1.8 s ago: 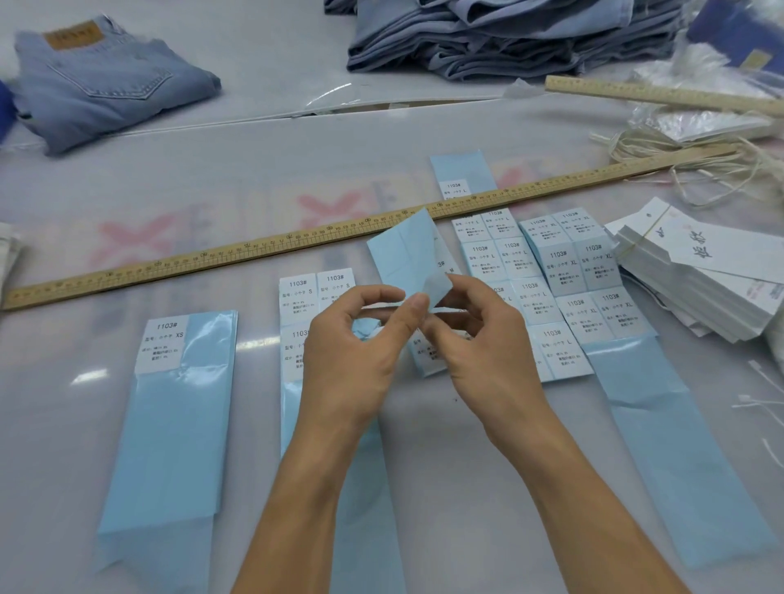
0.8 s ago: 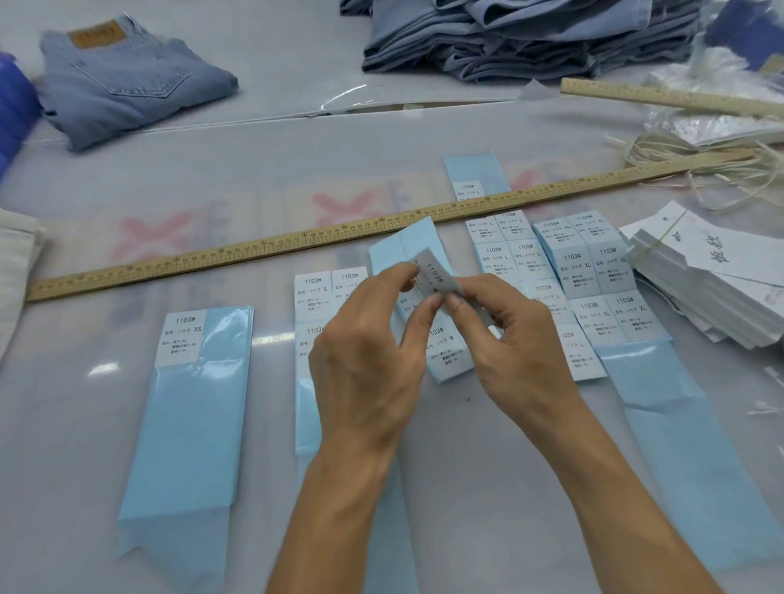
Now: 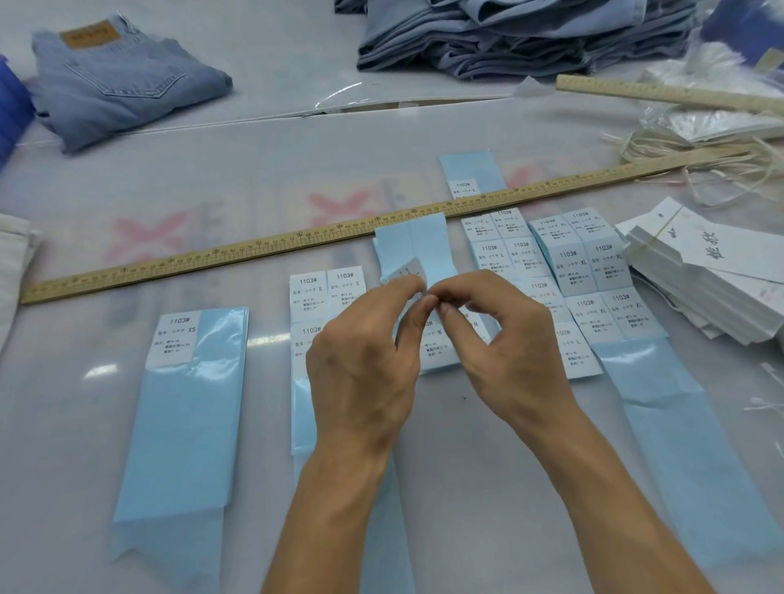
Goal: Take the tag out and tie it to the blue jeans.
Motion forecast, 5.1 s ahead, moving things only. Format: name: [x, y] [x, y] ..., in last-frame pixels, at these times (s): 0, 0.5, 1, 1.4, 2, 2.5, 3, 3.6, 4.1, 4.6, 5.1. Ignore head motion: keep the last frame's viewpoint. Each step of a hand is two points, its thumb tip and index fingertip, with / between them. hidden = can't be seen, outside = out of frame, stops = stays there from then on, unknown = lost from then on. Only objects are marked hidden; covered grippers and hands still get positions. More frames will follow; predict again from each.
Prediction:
white size sticker: [408, 273] [419, 275] [417, 280] [418, 285] [414, 285] [405, 281] [403, 289] [421, 272] [407, 279] [409, 289] [406, 281]
left hand: [426, 295]/[419, 283] [418, 298]/[418, 287] [424, 305]/[421, 293] [425, 310]/[425, 295] [426, 309]/[418, 299] [422, 310]/[412, 294] [417, 307]/[414, 304] [418, 299]/[412, 292] [423, 306]/[420, 293] [409, 311]/[414, 307] [388, 292]/[395, 292]
right hand: [442, 307]/[429, 296] [442, 303]/[430, 301] [436, 303]/[428, 307] [438, 306]/[426, 311] [437, 307]/[425, 306] [432, 310]/[423, 302] [439, 310]/[421, 305] [457, 290]/[448, 285] [438, 308]/[425, 301] [435, 315]/[421, 307] [466, 285]/[455, 280]

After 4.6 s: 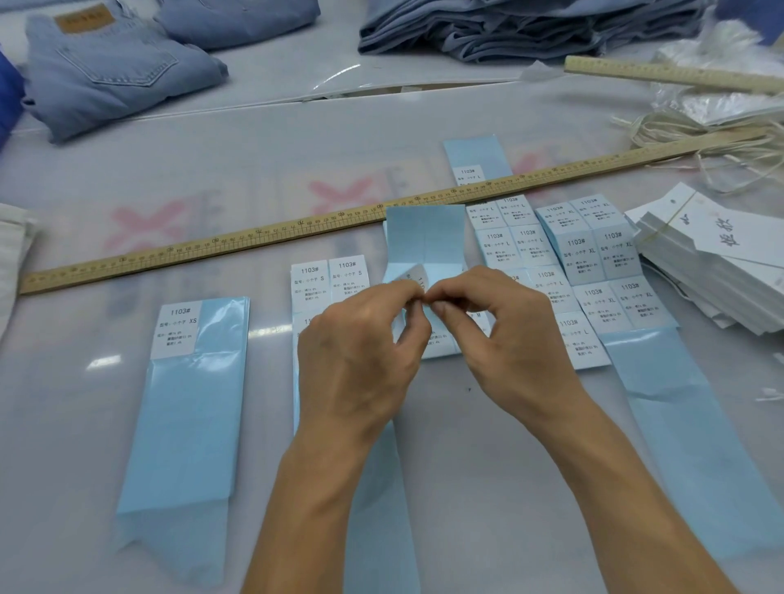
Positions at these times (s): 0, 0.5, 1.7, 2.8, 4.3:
blue backing sheet of size M stickers: [430, 311] [434, 292] [437, 280] [467, 230] [467, 230]
white size sticker: [413, 278] [410, 269] [378, 250] [503, 241] outside
crumpled blue backing scrap: hidden [354, 302] [312, 303] [324, 284] hidden
left hand: [413, 300]/[419, 296] [392, 281]/[399, 281] [346, 275]/[348, 274] [305, 249]/[333, 234] [764, 244]/[726, 281]
right hand: [440, 304]/[425, 297] [471, 273]/[461, 268] [516, 257]/[516, 251] [521, 252]/[529, 250] outside

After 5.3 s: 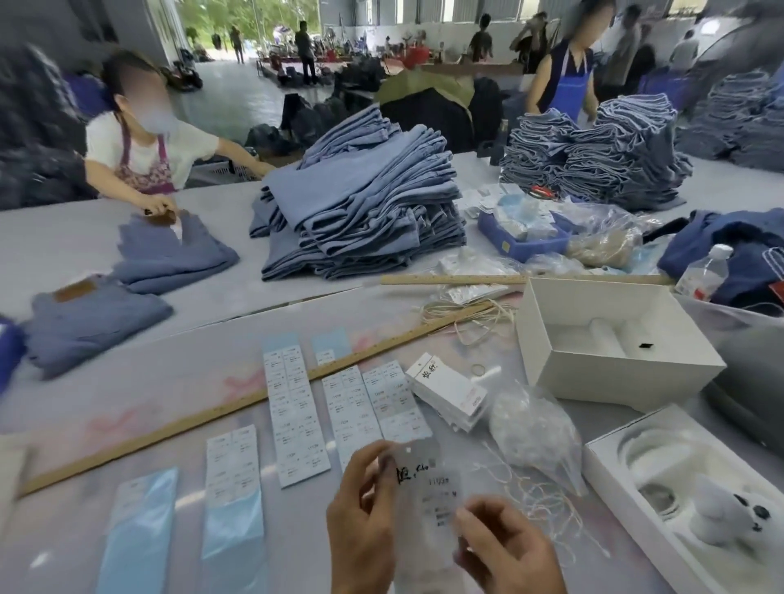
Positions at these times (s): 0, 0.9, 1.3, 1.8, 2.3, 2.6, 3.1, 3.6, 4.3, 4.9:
white size sticker: [439, 502] outside outside outside outside outside outside outside outside outside
white hang tag: [424, 514] outside outside outside outside outside outside outside outside outside
white tag string: hidden hidden hidden hidden hidden hidden [483, 475] outside outside outside
left hand: [391, 463]/[394, 447] outside/[250, 575] outside/[280, 569] outside outside outside/[303, 593] outside outside outside outside
right hand: [454, 525]/[460, 527] outside outside outside outside [501, 537]/[494, 533] [473, 499]/[468, 500] outside outside outside

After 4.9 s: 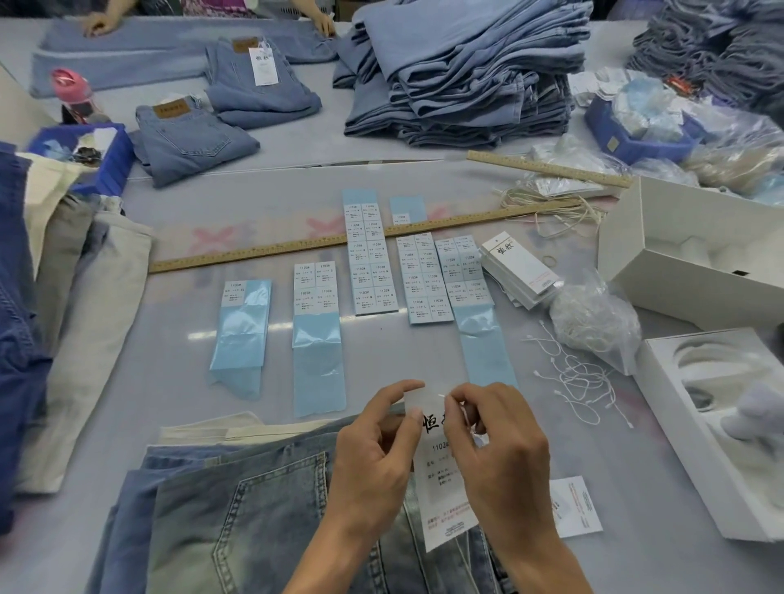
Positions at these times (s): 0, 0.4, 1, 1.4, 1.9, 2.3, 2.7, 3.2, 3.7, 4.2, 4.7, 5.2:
white hang tag: [441, 469] [447, 478] [438, 454] [479, 404] [459, 428] [502, 421] [566, 454] [514, 493] [518, 493] [515, 493] [519, 492] [513, 491]
white tag string: [442, 397] [440, 411] [436, 433] [425, 410] [425, 445] [568, 413] [419, 450] [473, 492] [473, 496] [472, 495] [471, 498] [460, 492]
left hand: [418, 408]/[422, 380] [427, 406]/[447, 394] [423, 412]/[427, 409] [420, 412]/[422, 402] [401, 444]/[399, 448] [406, 444]/[402, 444] [399, 441]/[394, 441] [380, 434]/[381, 438] [381, 435]/[391, 435] [383, 437]/[381, 429] [378, 439]/[382, 431] [367, 432]/[382, 425]
right hand: [452, 401]/[453, 406] [448, 400]/[449, 404] [455, 417]/[451, 399] [433, 431]/[425, 409] [437, 455]/[433, 446] [605, 403]/[601, 397] [424, 456]/[421, 456] [385, 445]/[381, 442] [391, 447]/[384, 457] [387, 447]/[382, 445] [389, 447]/[381, 440] [383, 443]/[380, 440]

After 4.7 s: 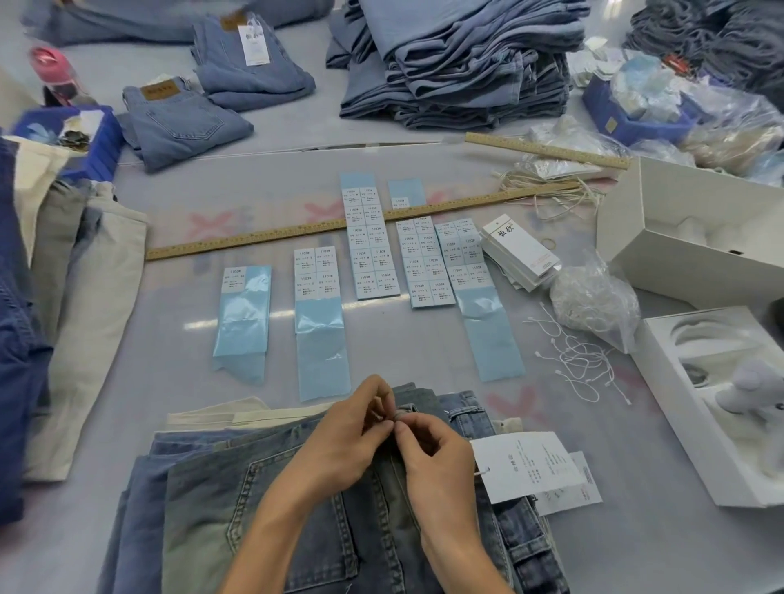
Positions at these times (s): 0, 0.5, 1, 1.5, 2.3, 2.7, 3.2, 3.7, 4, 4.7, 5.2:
white hang tag: [527, 465] [521, 465] [514, 462] [503, 450] [459, 484] [428, 472] [421, 473] [419, 476] [418, 487] [443, 510] [439, 514]
white tag string: [480, 473] [469, 467] [468, 468] [424, 426] [391, 406] [410, 430] [405, 399] [410, 414] [413, 423] [420, 443] [422, 443]
left hand: [386, 419]/[391, 411] [376, 412]/[391, 405] [373, 415]/[383, 414] [387, 377]/[389, 379] [380, 367]/[384, 360] [409, 394]/[410, 387] [398, 373]/[398, 369] [447, 390]/[441, 384] [439, 407]/[449, 395] [417, 433]/[422, 430] [415, 446]/[419, 442]
right hand: [397, 426]/[391, 420] [392, 423]/[389, 419] [384, 423]/[378, 416] [466, 478]/[456, 446] [394, 558]/[392, 516] [420, 466]/[420, 452] [424, 468]/[420, 460] [416, 448]/[417, 447] [416, 460]/[408, 448] [419, 446]/[420, 436] [424, 444]/[425, 437]

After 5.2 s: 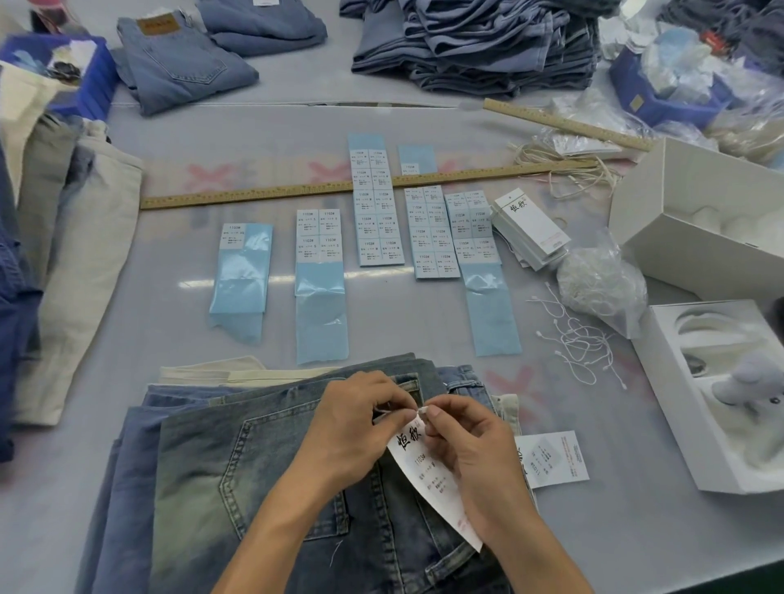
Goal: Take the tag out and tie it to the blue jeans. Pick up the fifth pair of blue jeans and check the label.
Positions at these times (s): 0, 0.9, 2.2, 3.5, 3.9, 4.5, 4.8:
white hang tag: [434, 480] [433, 485] [352, 465] hidden hidden hidden hidden
white tag string: [419, 412] [421, 411] [384, 384] hidden hidden hidden hidden
dark blue jeans: [15, 288] [15, 288] [15, 288] outside outside outside outside
left hand: [412, 414]/[418, 411] [419, 415]/[421, 412] [350, 417]/[371, 358] outside outside outside outside
right hand: [423, 412]/[424, 406] [422, 420]/[419, 411] [399, 501]/[378, 471] outside outside outside outside

